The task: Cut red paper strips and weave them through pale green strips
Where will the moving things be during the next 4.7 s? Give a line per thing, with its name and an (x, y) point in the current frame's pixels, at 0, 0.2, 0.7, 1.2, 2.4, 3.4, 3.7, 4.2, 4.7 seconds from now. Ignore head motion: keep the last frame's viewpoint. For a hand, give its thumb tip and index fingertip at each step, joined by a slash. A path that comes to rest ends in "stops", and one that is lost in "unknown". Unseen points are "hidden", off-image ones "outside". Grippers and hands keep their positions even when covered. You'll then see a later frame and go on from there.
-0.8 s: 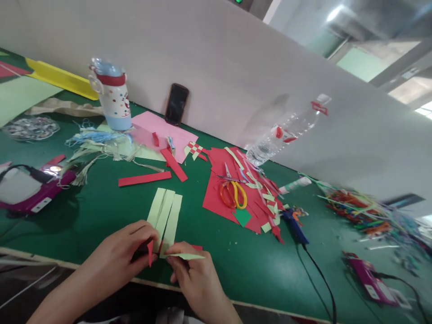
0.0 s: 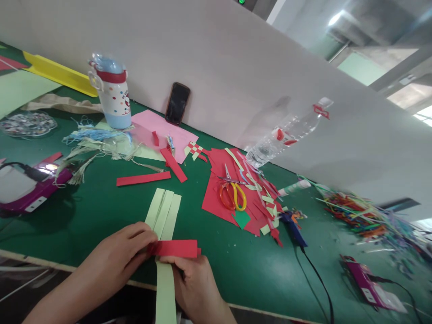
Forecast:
folded pale green paper strip: (167, 238) (167, 238) (166, 239) (171, 230) (171, 221) stops
left hand: (150, 247)/(158, 249) (151, 247)/(157, 255) (150, 248)/(155, 257) (149, 252)/(155, 252) (157, 250)/(162, 246) (157, 247)/(161, 242) (151, 254)/(166, 245) (153, 285)/(166, 252) (156, 300)/(169, 257)
right hand: (170, 262)/(152, 262) (171, 269)/(155, 265) (174, 269)/(166, 265) (175, 239)/(176, 243) (168, 254)/(171, 247) (181, 265)/(176, 251) (181, 267)/(176, 251) (183, 267)/(176, 251) (180, 271)/(176, 253)

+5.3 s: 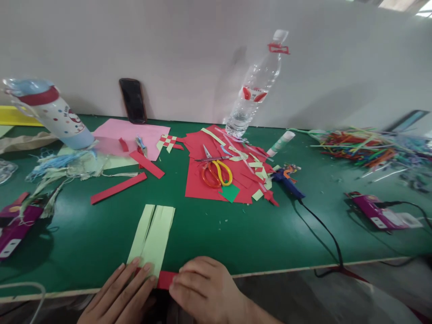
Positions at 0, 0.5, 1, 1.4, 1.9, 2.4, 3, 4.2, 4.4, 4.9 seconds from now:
folded pale green paper strip: (161, 243) (160, 211) (137, 230) (150, 222) (143, 219) (124, 213) (152, 224) (147, 244) stops
pair of pale green paper strips: (144, 236) (141, 231) (129, 229) (138, 214) (124, 218) (128, 220) (133, 222) (120, 231) stops
folded red paper strip: (167, 280) (148, 265) (91, 240) (96, 227) (91, 222) (128, 237) (163, 251) stops
left hand: (142, 301)/(157, 280) (132, 282)/(139, 262) (104, 255)/(103, 254) (113, 242)/(106, 239) (110, 236)/(105, 235) unknown
right hand: (174, 290)/(167, 293) (152, 250)/(140, 243) (154, 264)/(147, 260) (138, 274)/(136, 265) (133, 256)/(129, 237) (117, 258)/(116, 234) (178, 209)/(173, 202) (158, 244)/(148, 238) (137, 228)/(130, 217) (122, 230)/(114, 214)

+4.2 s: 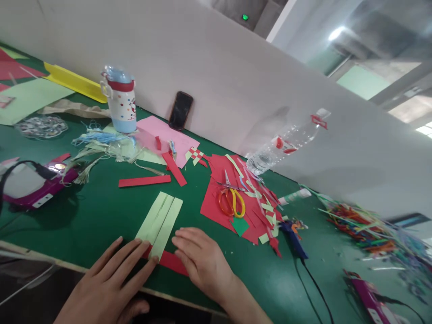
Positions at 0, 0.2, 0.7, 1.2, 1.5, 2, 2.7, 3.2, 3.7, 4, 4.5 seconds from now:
pair of pale green paper strips: (154, 221) (154, 221) (154, 221) (154, 221) (154, 221) (154, 221) (157, 232) (153, 235) (151, 227) stops
left hand: (153, 301)/(159, 263) (156, 301)/(161, 262) (162, 298)/(170, 257) (157, 305)/(172, 261) (138, 307)/(154, 261) (138, 290)/(144, 249) (137, 287)/(146, 248) (125, 288)/(139, 260) (129, 290)/(142, 259) (130, 285)/(143, 258) (127, 283)/(143, 259)
right hand: (175, 253)/(166, 243) (157, 228)/(152, 215) (139, 224)/(136, 206) stops

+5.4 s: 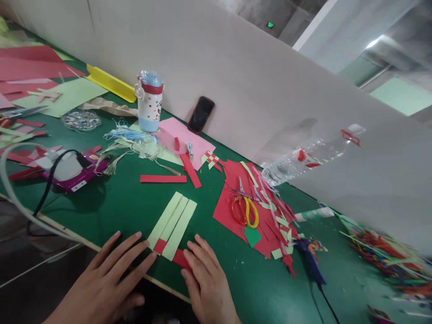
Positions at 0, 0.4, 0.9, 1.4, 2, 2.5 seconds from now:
left hand: (151, 294)/(159, 258) (151, 292)/(160, 257) (142, 281)/(158, 256) (152, 289)/(160, 258) (162, 285)/(171, 255) (161, 287)/(171, 256)
right hand: (189, 269)/(182, 254) (189, 267)/(182, 256) (189, 267)/(182, 256) (186, 267)/(174, 249) (178, 270)/(172, 250) (184, 264)/(178, 247)

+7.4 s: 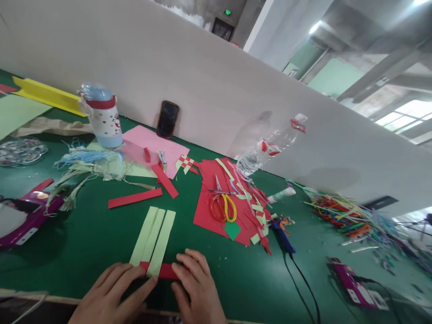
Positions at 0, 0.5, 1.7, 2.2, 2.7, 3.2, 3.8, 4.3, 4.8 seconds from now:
left hand: (137, 290)/(155, 280) (149, 303)/(156, 285) (128, 305)/(143, 292) (155, 302)/(158, 271) (143, 292)/(157, 270) (138, 292)/(146, 270) (130, 305)/(141, 282) (131, 304)/(142, 279) (131, 301)/(144, 277)
right hand: (179, 281)/(172, 267) (178, 280)/(172, 265) (176, 275)/(164, 261) (171, 276)/(162, 266) (172, 277)/(164, 270) (161, 258)/(162, 238) (160, 256)/(161, 236) stops

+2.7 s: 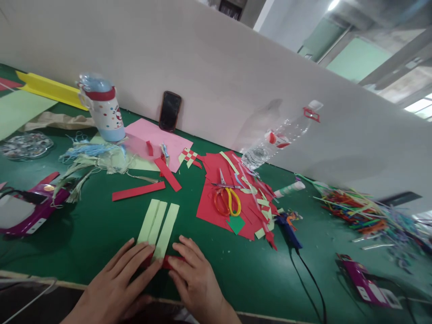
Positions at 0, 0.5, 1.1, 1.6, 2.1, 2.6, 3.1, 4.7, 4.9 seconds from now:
folded red paper strip: (168, 175) (168, 175) (168, 175) (168, 175) (168, 175) (168, 175) (178, 173) (191, 265) (190, 272)
left hand: (147, 281)/(160, 261) (142, 281)/(150, 260) (134, 293)/(145, 272) (135, 292)/(146, 269) (136, 289)/(148, 267) (140, 284)/(149, 266) (122, 275)/(125, 257) (149, 260)/(151, 260) unknown
right hand: (175, 268)/(167, 261) (165, 250)/(166, 230) (163, 247)/(165, 228) (163, 248)/(164, 228) (164, 248)/(166, 226) (174, 200)/(170, 188) (176, 178)/(175, 176) (204, 312)/(196, 247) (204, 297)/(197, 249)

